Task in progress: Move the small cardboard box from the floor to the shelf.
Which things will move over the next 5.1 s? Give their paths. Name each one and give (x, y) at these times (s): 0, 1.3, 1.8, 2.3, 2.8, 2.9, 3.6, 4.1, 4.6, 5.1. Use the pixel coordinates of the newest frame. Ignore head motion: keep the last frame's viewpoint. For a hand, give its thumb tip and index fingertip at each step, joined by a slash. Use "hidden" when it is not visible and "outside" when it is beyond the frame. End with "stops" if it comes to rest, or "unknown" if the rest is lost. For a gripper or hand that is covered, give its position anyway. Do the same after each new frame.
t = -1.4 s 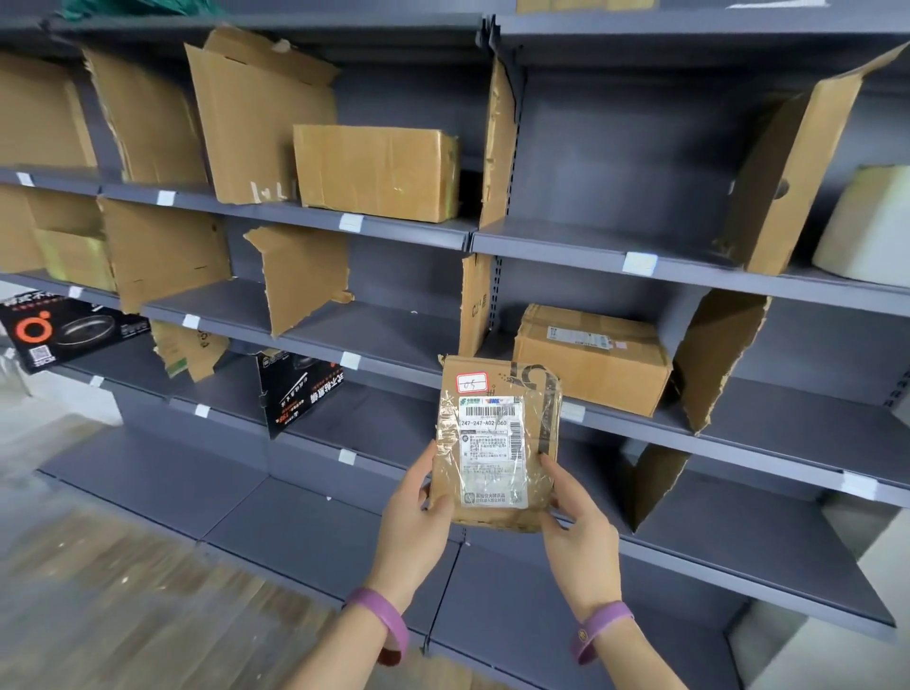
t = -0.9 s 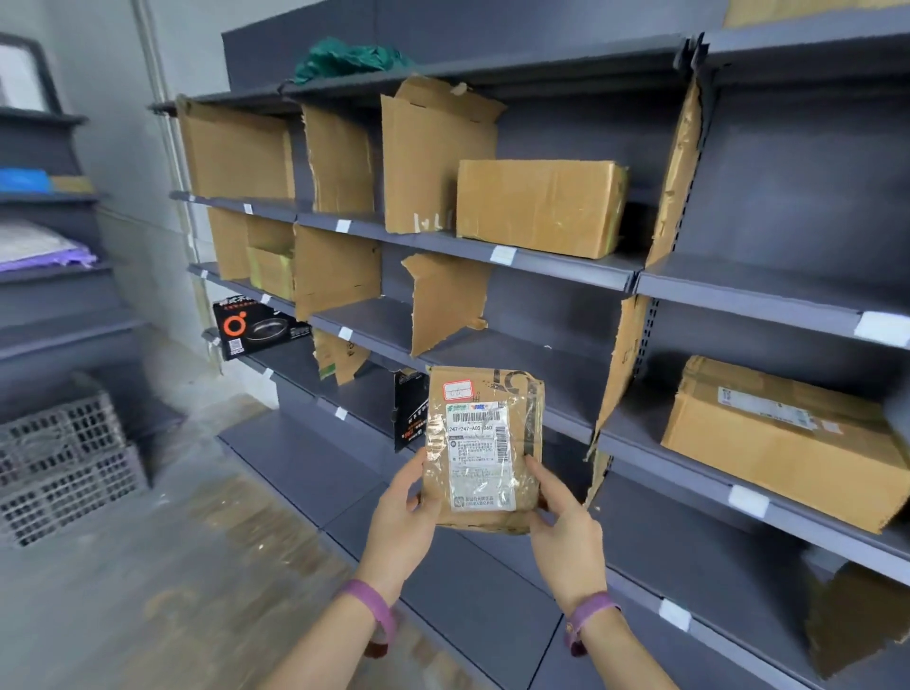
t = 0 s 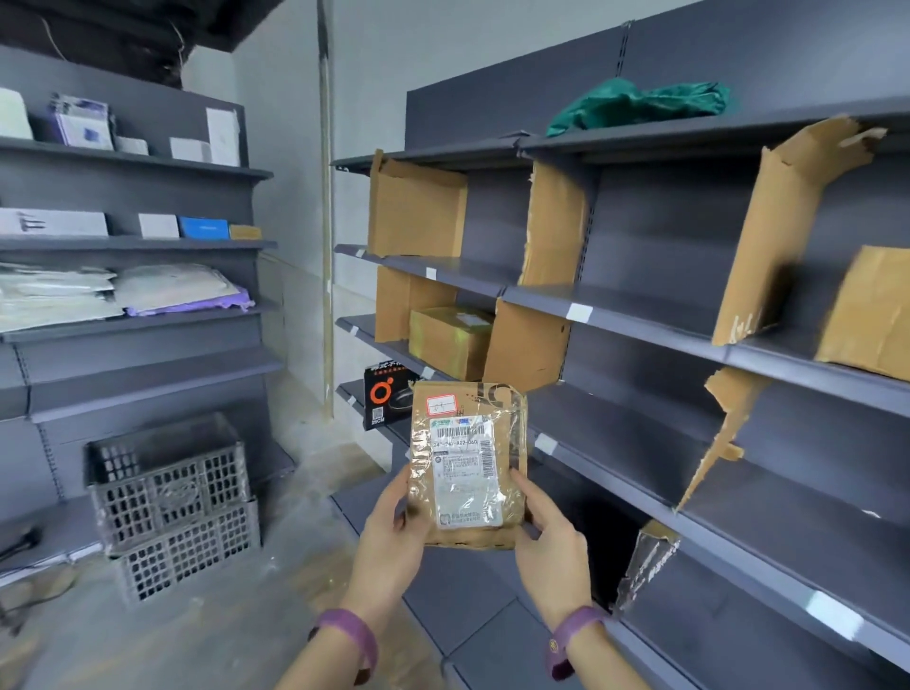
small cardboard box with black print and white label: (466, 464) (403, 308) (388, 301) (375, 233) (419, 230) (423, 237) (428, 241) (433, 240) (421, 239) hidden
left hand: (429, 507)/(431, 462) (388, 326)/(393, 309) (379, 324)/(387, 306) (367, 265)/(369, 238) (408, 234)/(415, 220) (412, 232)/(421, 225) (417, 281)/(424, 264) (422, 289)/(430, 264) (429, 282)/(437, 258) (506, 426)/(535, 386)
right hand: (522, 535)/(502, 473) (421, 348)/(422, 322) (408, 347)/(409, 318) (395, 272)/(398, 245) (434, 237)/(435, 230) (441, 234)/(442, 231) (438, 283)/(445, 268) (438, 281)/(451, 270) (432, 288)/(446, 273) (520, 444)/(559, 417)

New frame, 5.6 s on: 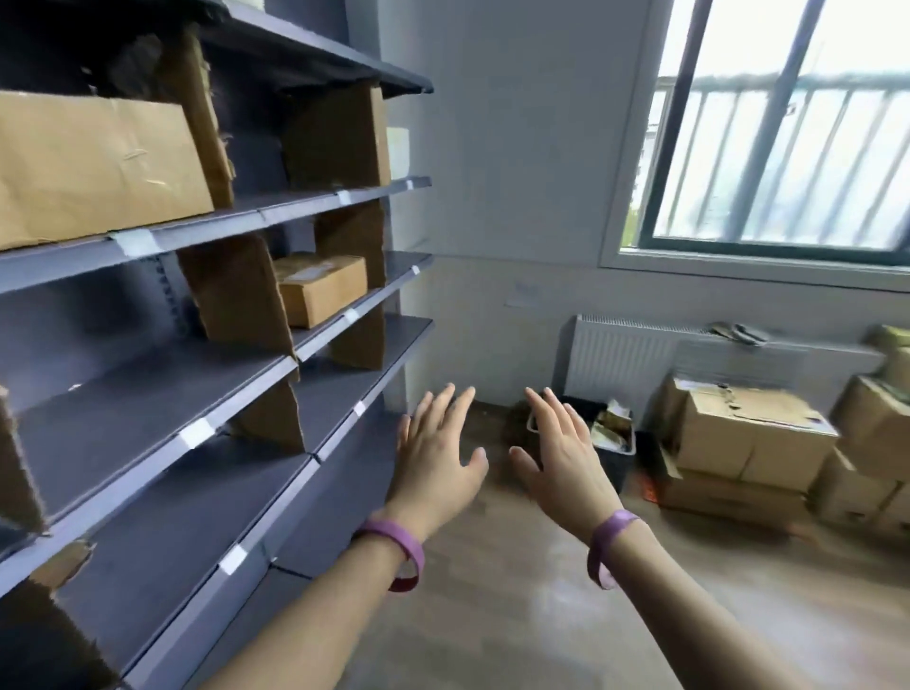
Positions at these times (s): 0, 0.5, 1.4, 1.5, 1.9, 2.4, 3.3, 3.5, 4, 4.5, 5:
small box wrapped in glossy yellowish tape: hidden hidden (608, 440) (608, 440) (608, 440) (608, 440) (609, 437) (601, 424) (587, 340) (595, 277) (597, 258)
left hand: (480, 443)/(470, 381) (538, 368)/(535, 332) (609, 300)/(603, 283) (613, 296)/(608, 279) (614, 299)/(610, 286) (600, 328)/(598, 321) (594, 432)/(595, 430) (586, 418)/(586, 415) (576, 342)/(574, 337) (581, 272)/(574, 267) (582, 257)/(580, 243)
right hand: (514, 442)/(530, 383) (559, 372)/(575, 337) (635, 303)/(645, 285) (636, 302)/(645, 284) (625, 304)/(632, 292) (614, 335)/(617, 328) (609, 442)/(607, 438) (610, 431)/(610, 429) (594, 340)/(602, 345) (609, 277)/(608, 273) (611, 260)/(614, 250)

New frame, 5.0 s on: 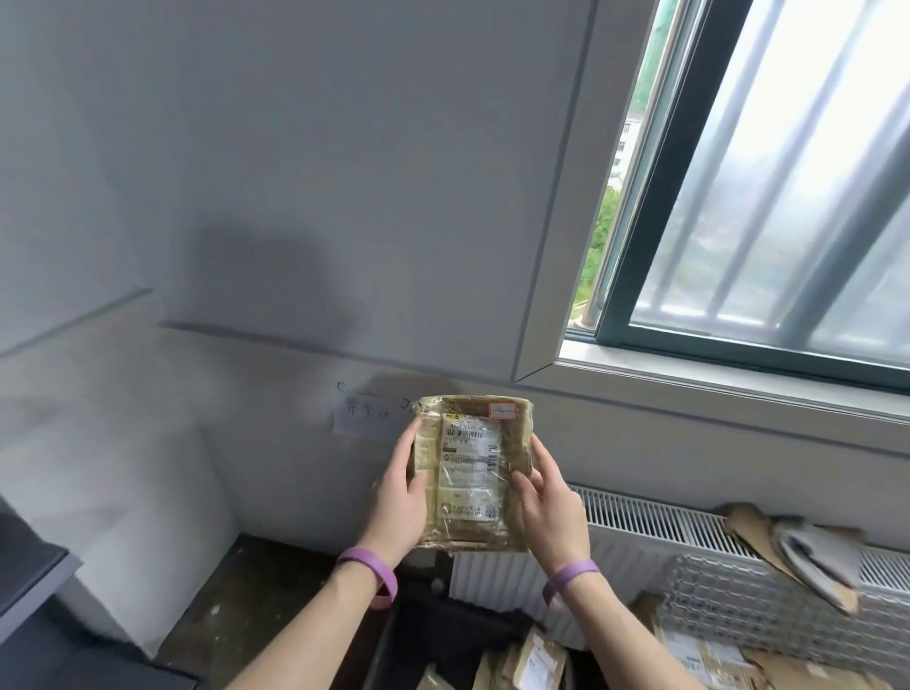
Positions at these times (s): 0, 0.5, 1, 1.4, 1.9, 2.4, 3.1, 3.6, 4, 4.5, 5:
small box wrapped in glossy yellowish tape: (473, 472) (306, 507) outside outside hidden hidden outside outside outside outside outside
left hand: (424, 470)/(423, 418) (241, 528)/(223, 483) outside unknown
right hand: (515, 476)/(528, 435) (346, 491)/(348, 443) outside outside unknown

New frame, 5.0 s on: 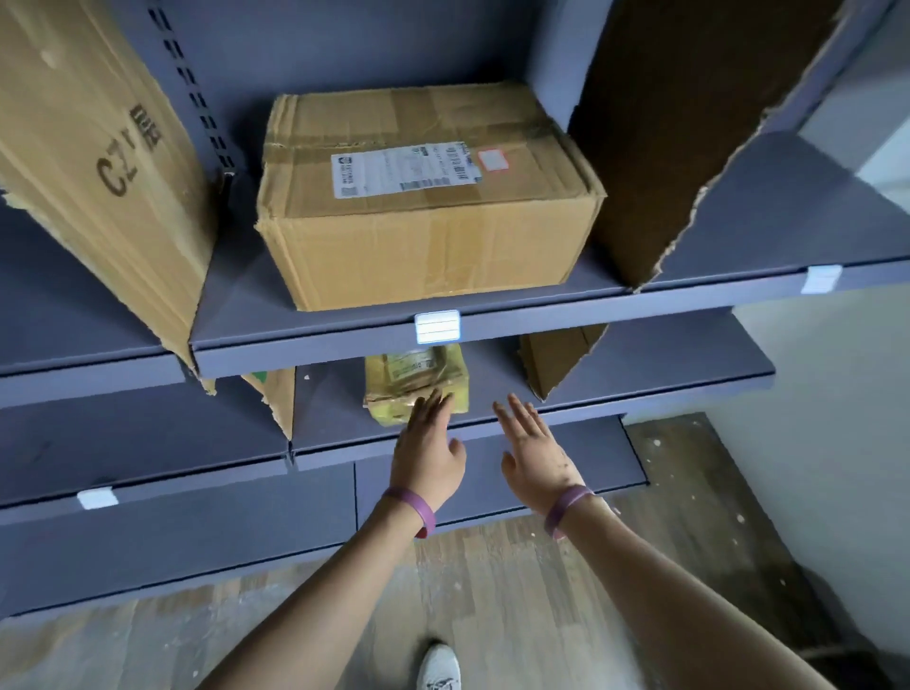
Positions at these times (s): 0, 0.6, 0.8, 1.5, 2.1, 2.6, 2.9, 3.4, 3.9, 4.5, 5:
left hand: (452, 432)/(449, 388) outside outside outside outside outside outside outside outside outside outside
right hand: (513, 444)/(498, 393) outside outside outside outside outside outside outside outside outside outside

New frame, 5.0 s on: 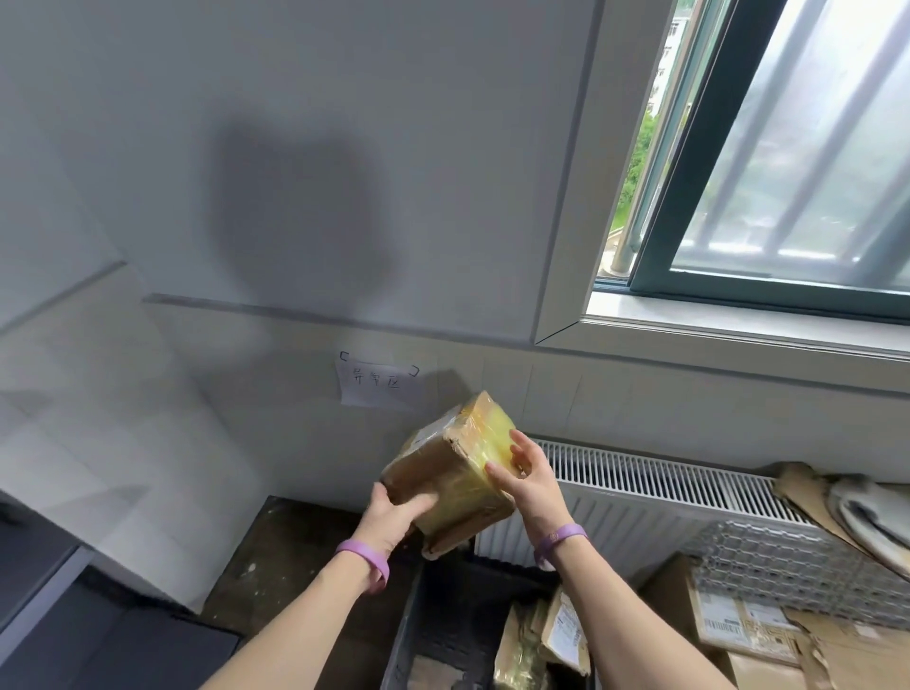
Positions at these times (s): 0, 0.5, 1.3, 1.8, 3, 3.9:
small cardboard box with orange tape stripe: (454, 474) (460, 462) (420, 458) (271, 512) outside hidden
left hand: (446, 498)/(404, 478) (441, 491)/(415, 475) (404, 501)/(374, 437) (231, 540)/(204, 484) outside unknown
right hand: (483, 463)/(506, 431) (482, 487)/(503, 449) (443, 478)/(464, 433) (299, 484)/(335, 426) outside unknown

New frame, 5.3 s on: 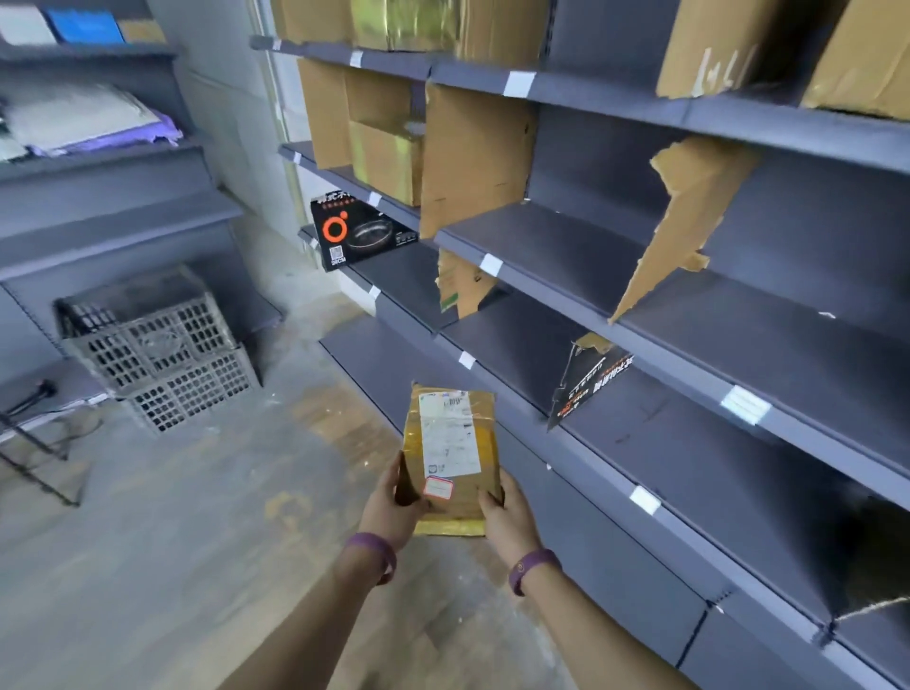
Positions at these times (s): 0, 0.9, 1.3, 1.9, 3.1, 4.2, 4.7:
small cardboard box with orange tape stripe: (449, 458) (309, 321) (321, 280) (370, 264) (381, 258) (389, 257) (389, 257)
left hand: (426, 503)/(405, 449) (289, 341)/(278, 314) (299, 287)/(294, 268) (347, 260)/(360, 249) (348, 261)/(364, 255) (369, 270)/(387, 261) (398, 339)/(429, 333)
right hand: (480, 487)/(480, 461) (328, 334)/(328, 320) (331, 289)/(335, 281) (367, 270)/(371, 265) (365, 278)/(375, 262) (381, 281)/(400, 267) (399, 369)/(435, 365)

